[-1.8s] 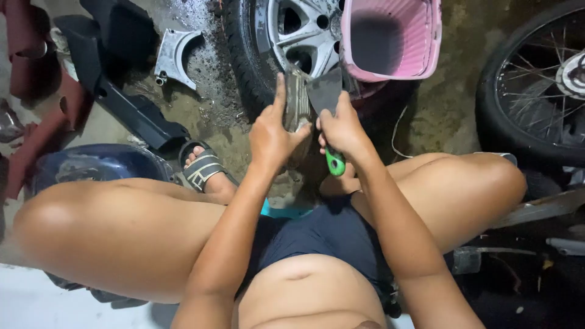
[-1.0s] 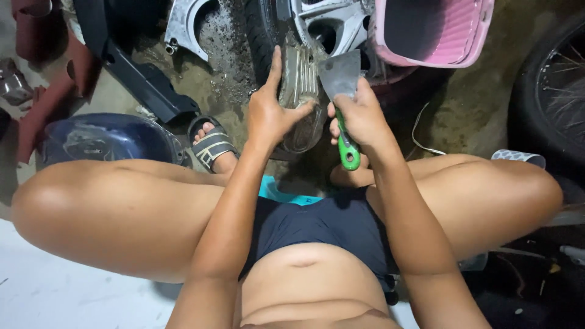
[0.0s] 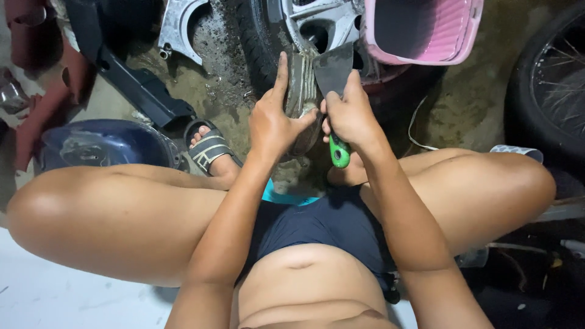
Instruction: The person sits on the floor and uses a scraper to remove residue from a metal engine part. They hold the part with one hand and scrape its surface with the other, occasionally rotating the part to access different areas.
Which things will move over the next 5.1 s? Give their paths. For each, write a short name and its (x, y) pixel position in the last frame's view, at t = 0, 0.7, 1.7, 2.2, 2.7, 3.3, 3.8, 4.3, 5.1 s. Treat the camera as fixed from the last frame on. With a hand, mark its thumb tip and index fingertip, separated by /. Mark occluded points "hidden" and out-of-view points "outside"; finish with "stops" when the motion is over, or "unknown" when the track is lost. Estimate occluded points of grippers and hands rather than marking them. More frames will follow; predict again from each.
finned metal engine cover: (301, 101) (306, 100) (314, 93) stops
green-handled scraper: (335, 104) (354, 105) (377, 93) (374, 91) (368, 91) (369, 92) (370, 98) (375, 91) (374, 92)
left hand: (314, 110)/(282, 55) (315, 112)/(283, 58) (323, 108)/(309, 45) (325, 106)/(313, 44) (319, 104)/(307, 44) (318, 106)/(301, 46) (317, 105)/(299, 45) (318, 107)/(304, 46) (320, 109)/(306, 48)
right hand: (331, 94)/(336, 88) (345, 99)/(350, 87) (368, 82)/(369, 50) (360, 80)/(373, 49) (354, 78)/(367, 52) (357, 77)/(361, 54) (354, 85)/(363, 83) (362, 75)/(366, 71) (363, 82)/(359, 61)

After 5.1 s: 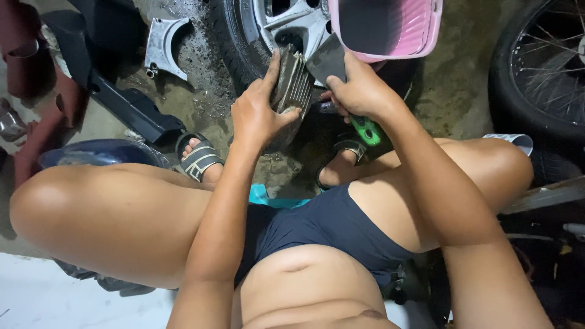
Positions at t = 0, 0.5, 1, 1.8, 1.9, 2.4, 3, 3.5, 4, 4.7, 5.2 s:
finned metal engine cover: (290, 95) (291, 96) (296, 100) (293, 98) (294, 98) (290, 99) (277, 98) (279, 89) (277, 92) (278, 87) (277, 92)
green-handled scraper: (345, 89) (349, 91) (360, 80) (351, 95) (352, 96) (360, 78) (340, 88) (344, 87) (332, 79) (341, 70) (329, 91)
left hand: (298, 110)/(277, 53) (300, 111)/(280, 52) (299, 114)/(278, 60) (301, 114)/(282, 56) (302, 115)/(284, 57) (296, 114)/(270, 60) (284, 107)/(248, 54) (290, 100)/(254, 47) (289, 101)/(251, 50) (293, 96)/(252, 46) (294, 97)/(252, 50)
right hand: (332, 79)/(328, 61) (335, 79)/(330, 59) (342, 63)/(348, 61) (334, 81)/(329, 77) (336, 82)/(332, 81) (345, 60)/(350, 57) (326, 77)/(324, 71) (332, 71)/(334, 64) (318, 72)/(322, 61) (329, 63)/(324, 56) (318, 83)/(318, 71)

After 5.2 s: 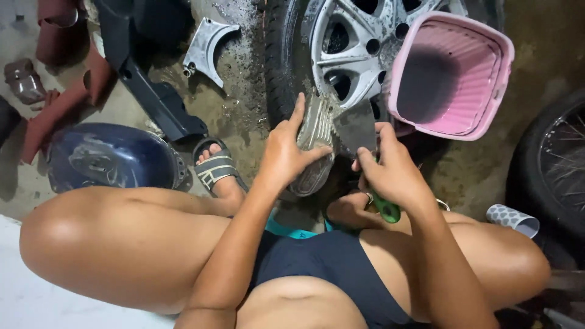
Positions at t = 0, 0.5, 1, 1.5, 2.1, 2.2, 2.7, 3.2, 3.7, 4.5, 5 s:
finned metal engine cover: (314, 143) (316, 143) (319, 151) (326, 161) (299, 111) (298, 106) (301, 104) (303, 91) (309, 96) (294, 94) (296, 93)
green-handled scraper: (369, 161) (362, 167) (363, 171) (367, 174) (400, 178) (406, 179) (379, 141) (360, 128) (358, 127) (342, 135) (339, 125)
left hand: (331, 152)/(301, 94) (331, 155)/(303, 97) (333, 160)/(304, 101) (337, 176)/(317, 111) (317, 128)/(289, 54) (316, 127)/(285, 51) (317, 119)/(271, 47) (319, 104)/(274, 34) (323, 111)/(288, 32) (305, 108)/(266, 37) (309, 111)/(269, 35)
right hand: (361, 152)/(363, 135) (353, 156)/(361, 107) (353, 157)/(352, 127) (358, 168)/(359, 139) (389, 171)/(390, 132) (386, 176)/(389, 130) (360, 133)/(359, 98) (346, 119)/(342, 95) (342, 116)/(347, 91) (332, 114)/(337, 85) (330, 111)/(328, 84)

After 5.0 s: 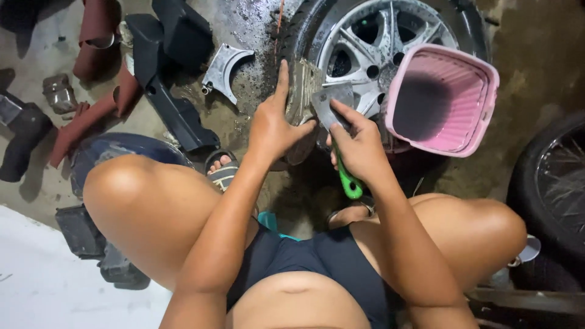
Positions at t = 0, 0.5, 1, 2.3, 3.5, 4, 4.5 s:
finned metal engine cover: (303, 110) (308, 112) (315, 117) (317, 119) (307, 118) (303, 115) (310, 118)
green-handled scraper: (341, 139) (341, 133) (350, 120) (350, 134) (359, 138) (339, 140) (344, 130)
left hand: (314, 126)/(282, 60) (318, 129)/(292, 69) (322, 135)/(302, 79) (323, 135)/(309, 81) (313, 135)/(294, 71) (318, 133)/(295, 69) (321, 136)/(303, 78)
right hand: (333, 126)/(331, 103) (336, 123)/(331, 94) (345, 109)/(338, 76) (348, 122)/(345, 94) (356, 121)/(359, 92) (335, 127)/(333, 103) (341, 119)/(338, 93)

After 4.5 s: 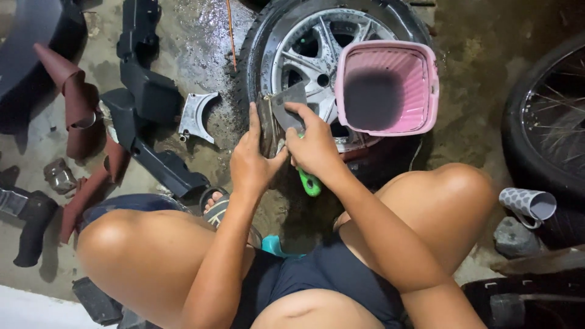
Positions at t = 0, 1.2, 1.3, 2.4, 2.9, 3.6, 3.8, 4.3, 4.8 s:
green-handled scraper: (299, 138) (305, 136) (306, 137) (307, 143) (306, 143) (311, 144) (311, 138) (315, 143) (296, 150)
left hand: (286, 149)/(251, 103) (287, 152)/(255, 102) (286, 150)/(254, 101) (285, 150)/(252, 100) (288, 151)/(258, 103) (289, 155)/(265, 106) (291, 155)/(267, 108) (282, 143)/(245, 99) (278, 145)/(237, 98)
right hand: (292, 129)/(284, 107) (298, 129)/(290, 106) (299, 130)/(291, 108) (299, 136)/(291, 113) (298, 132)/(291, 111) (304, 135)/(295, 112) (303, 129)/(296, 103) (304, 132)/(300, 105) (286, 142)/(280, 118)

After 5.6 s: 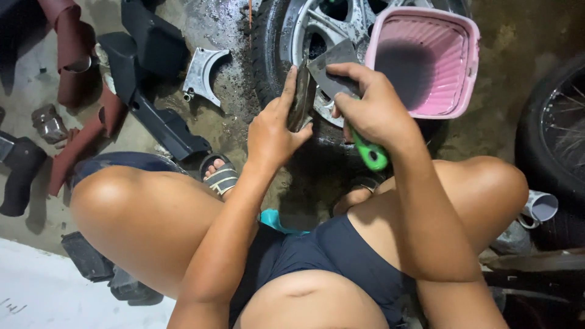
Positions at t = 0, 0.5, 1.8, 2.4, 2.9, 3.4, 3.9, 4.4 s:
finned metal engine cover: (301, 102) (299, 99) (304, 104) (295, 90) (305, 92) (312, 78) (312, 93) (297, 95)
green-handled scraper: (351, 105) (367, 107) (349, 107) (346, 122) (351, 116) (349, 116) (344, 111) (327, 106)
left hand: (308, 128)/(294, 69) (306, 125)/(289, 67) (310, 131)/(301, 71) (309, 117)/(273, 56) (306, 94)/(291, 60) (319, 85)/(302, 63) (314, 102)/(303, 83) (314, 144)/(296, 106)
right hand: (340, 100)/(326, 73) (352, 98)/(343, 67) (338, 95)/(330, 68) (335, 107)/(336, 79) (335, 108)/(340, 78) (333, 110)/(350, 82) (318, 109)/(329, 87) (321, 91)/(315, 82)

